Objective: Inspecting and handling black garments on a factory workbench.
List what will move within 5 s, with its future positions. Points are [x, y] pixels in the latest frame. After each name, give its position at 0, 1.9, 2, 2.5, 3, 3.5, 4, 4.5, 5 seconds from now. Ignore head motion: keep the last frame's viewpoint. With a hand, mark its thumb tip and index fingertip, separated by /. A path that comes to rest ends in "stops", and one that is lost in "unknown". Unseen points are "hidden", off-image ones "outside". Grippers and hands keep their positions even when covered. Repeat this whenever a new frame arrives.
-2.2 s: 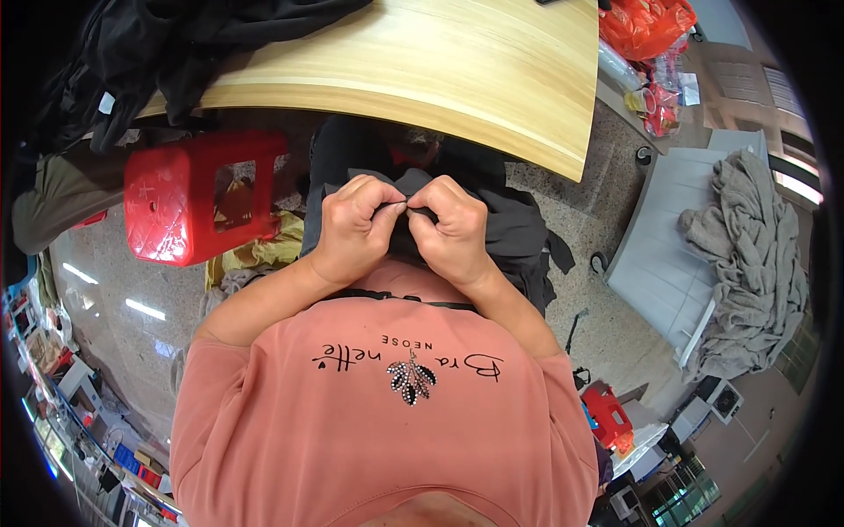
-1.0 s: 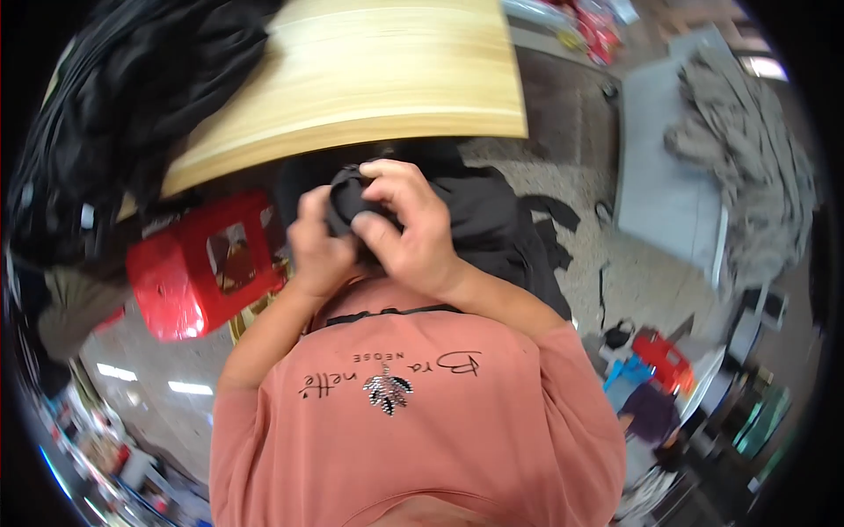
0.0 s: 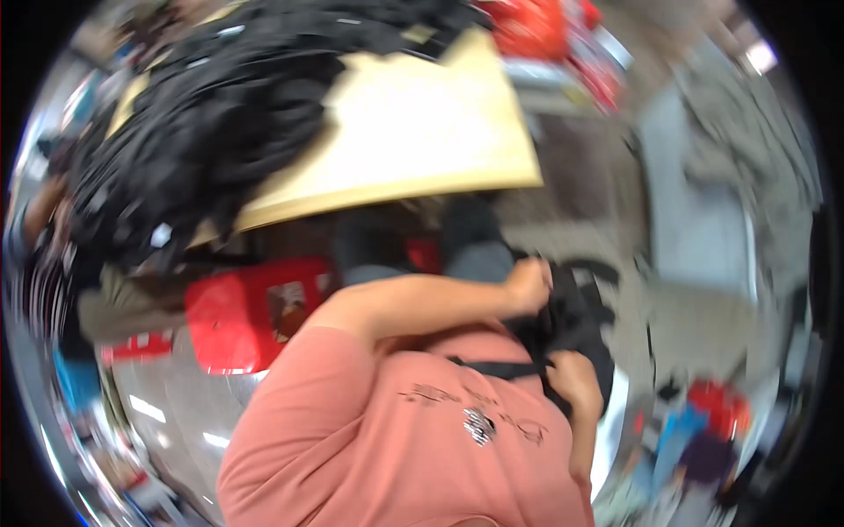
bundle of black garments: [204, 138] [380, 121] [405, 136] [417, 271] [397, 259] [439, 279] [438, 265] stops
black buttoned garment: hidden hidden hidden hidden hidden [522, 179] [414, 193] [388, 208] [385, 203]
left hand: [548, 285]/[551, 286] [349, 180]/[356, 169] [442, 224]/[430, 193] unknown
right hand: [549, 372]/[553, 366] [487, 87]/[456, 102] [493, 82]/[469, 89] [457, 229]/[433, 194] [469, 219]/[468, 199] [580, 143]/[553, 132] [496, 140]/[491, 125] [440, 141]/[437, 126] [401, 163]/[372, 145]

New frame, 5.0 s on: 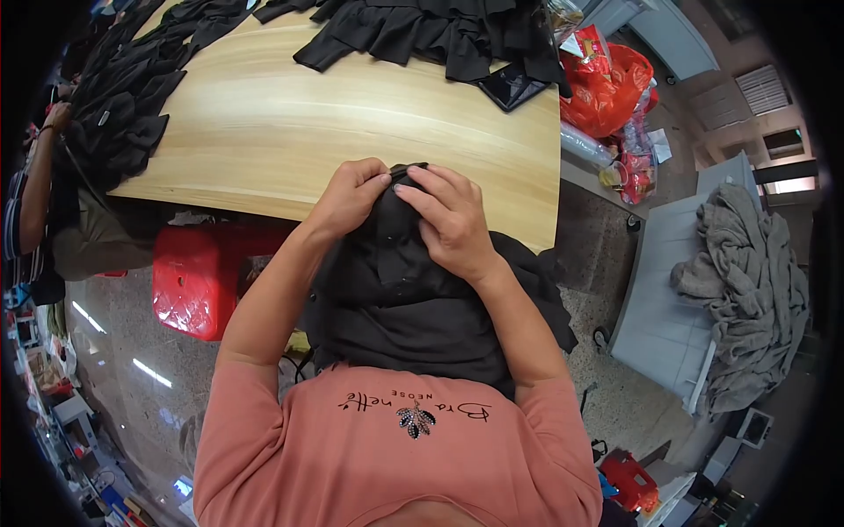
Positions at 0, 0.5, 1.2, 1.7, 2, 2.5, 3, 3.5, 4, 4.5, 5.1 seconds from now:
black buttoned garment: [400, 250] [392, 273] [398, 283] [400, 279] [401, 280] [406, 284] [399, 273] [388, 287] stops
left hand: [387, 183]/[388, 188] [388, 235]/[391, 232] [400, 266]/[402, 263] [398, 270]/[401, 263] [395, 263]/[399, 258] [391, 259]/[396, 252] [366, 233]/[365, 233] [366, 252]/[368, 250] [364, 240]/[359, 231] [372, 292]/[374, 297] [361, 257]/[373, 244]
right hand: [431, 216]/[410, 191] [413, 252]/[398, 247] [417, 274]/[410, 273] [421, 269]/[409, 264] [414, 262]/[409, 252] [416, 254]/[413, 249] [431, 239]/[425, 232] [408, 277]/[394, 275] [397, 243]/[391, 239] [419, 275]/[408, 263] [422, 269]/[409, 265]

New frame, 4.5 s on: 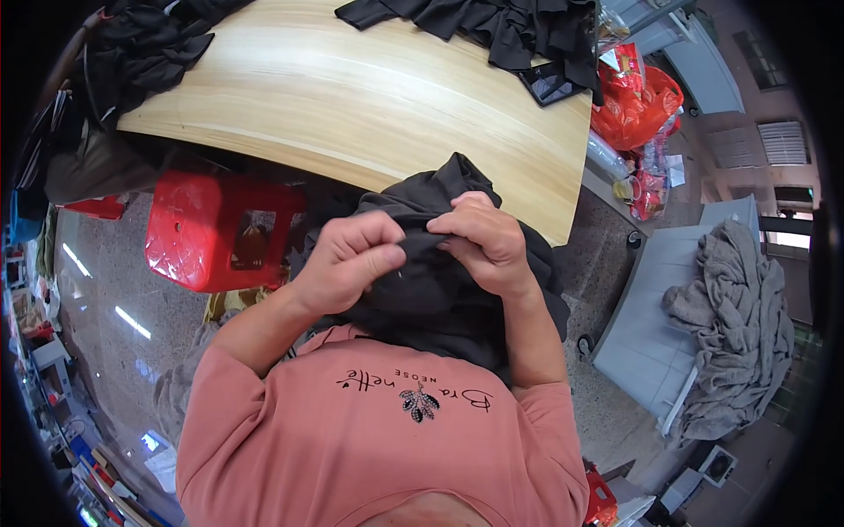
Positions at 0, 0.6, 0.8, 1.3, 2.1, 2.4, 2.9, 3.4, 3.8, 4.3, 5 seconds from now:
black buttoned garment: [422, 250] [410, 251] [402, 249] [403, 252] [411, 255] [408, 255] [412, 257] [408, 250] [403, 252] [393, 260] [397, 258]
left hand: [395, 255]/[396, 259] [380, 219]/[395, 208] [380, 208]/[386, 208] [402, 239]/[401, 234] [404, 232]/[405, 231] [401, 224]/[406, 222] [401, 221]/[403, 216] [374, 209]/[377, 205] [368, 211]/[370, 212] [389, 208]/[390, 210] [394, 220]/[398, 223]
right hand: [442, 245]/[436, 230] [444, 240]/[433, 234] [442, 248]/[428, 243] [429, 264]/[423, 263] [421, 235]/[421, 226] [418, 234]/[419, 222] [423, 218]/[422, 214] [442, 203]/[445, 204] [441, 204]/[443, 203] [412, 246]/[397, 245] [410, 231]/[400, 229]

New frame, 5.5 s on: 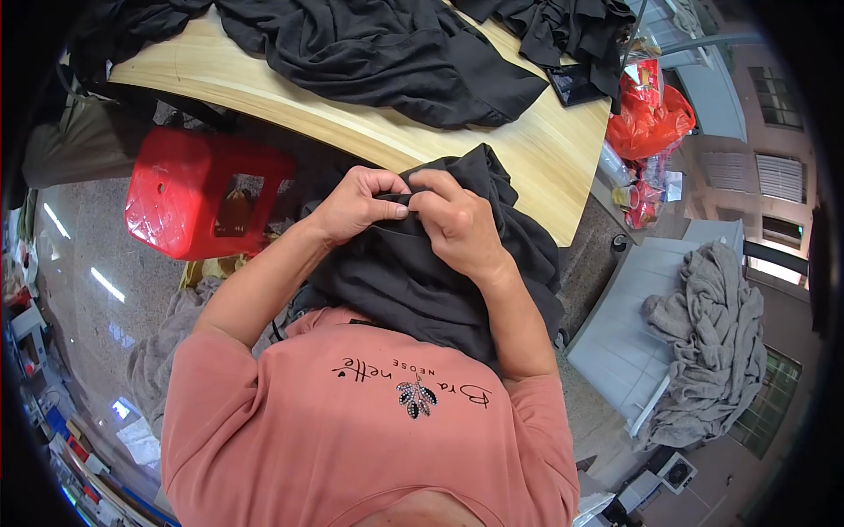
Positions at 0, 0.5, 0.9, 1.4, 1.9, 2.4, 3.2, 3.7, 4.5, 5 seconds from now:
black buttoned garment: [411, 246] [410, 247] [411, 248] [452, 255] [681, 514] [494, 383] hidden hidden hidden hidden
black buttoned garment: hidden hidden hidden hidden hidden hidden [368, 267] [371, 285] [373, 279] [382, 289]
left hand: [406, 214]/[410, 205] [406, 214]/[408, 210] [401, 210]/[402, 206] [451, 204]/[463, 176] [680, 490]/[681, 488] [533, 359]/[539, 352] [378, 208]/[383, 203] [375, 249]/[378, 241] [392, 253]/[392, 257] [389, 276]/[391, 272]
right hand: [427, 209]/[417, 204] [425, 216]/[420, 206] [422, 211]/[421, 203] [476, 213]/[481, 206] [615, 352]/[640, 359] [457, 412]/[458, 413] [391, 228]/[391, 222] [402, 267]/[395, 257] [390, 307]/[378, 293] [408, 288]/[406, 278]

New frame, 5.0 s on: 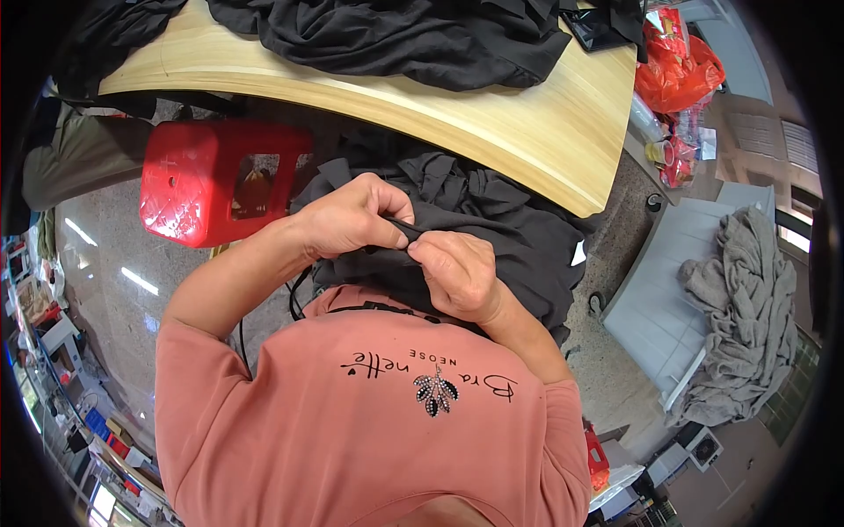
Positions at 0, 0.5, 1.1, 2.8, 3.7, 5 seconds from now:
black buttoned garment: [396, 261] [399, 259] [399, 259] [417, 243] [412, 255] [407, 247]
left hand: [403, 246]/[405, 242] [406, 233]/[414, 232] [409, 221]/[410, 216] [420, 182]/[426, 181] [430, 210]/[428, 206] [422, 197]/[423, 196]
right hand: [426, 258]/[421, 247] [430, 242]/[427, 232] [432, 227]/[425, 217] [470, 206]/[477, 209] [458, 201]/[462, 182] [433, 209]/[425, 201]

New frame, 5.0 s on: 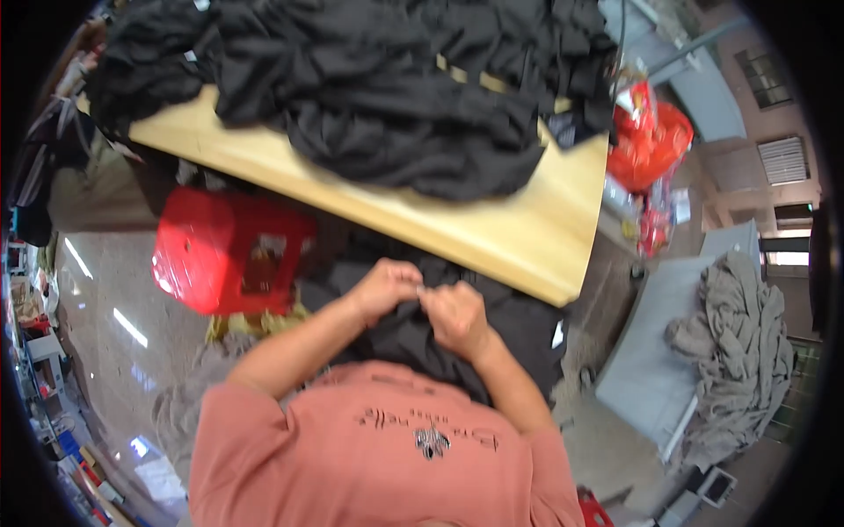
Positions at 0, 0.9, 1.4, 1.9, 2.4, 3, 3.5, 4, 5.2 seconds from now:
black buttoned garment: [409, 336] [407, 336] [412, 335] [412, 334] [416, 334] [407, 321] [401, 322] [389, 333] [382, 328]
left hand: [422, 293]/[422, 292] [419, 300]/[423, 298] [416, 296]/[415, 293] [425, 293]/[425, 294] [423, 295]/[423, 295] [389, 270]/[391, 270] [386, 268]/[386, 272] [388, 272]/[387, 275] [391, 292]/[394, 292]
right hand: [432, 304]/[425, 297] [426, 302]/[428, 296] [424, 297]/[432, 296] [436, 298]/[436, 295] [447, 297]/[447, 294] [451, 286]/[453, 283] [441, 292]/[439, 278] [394, 311]/[388, 292] [400, 305]/[396, 303]

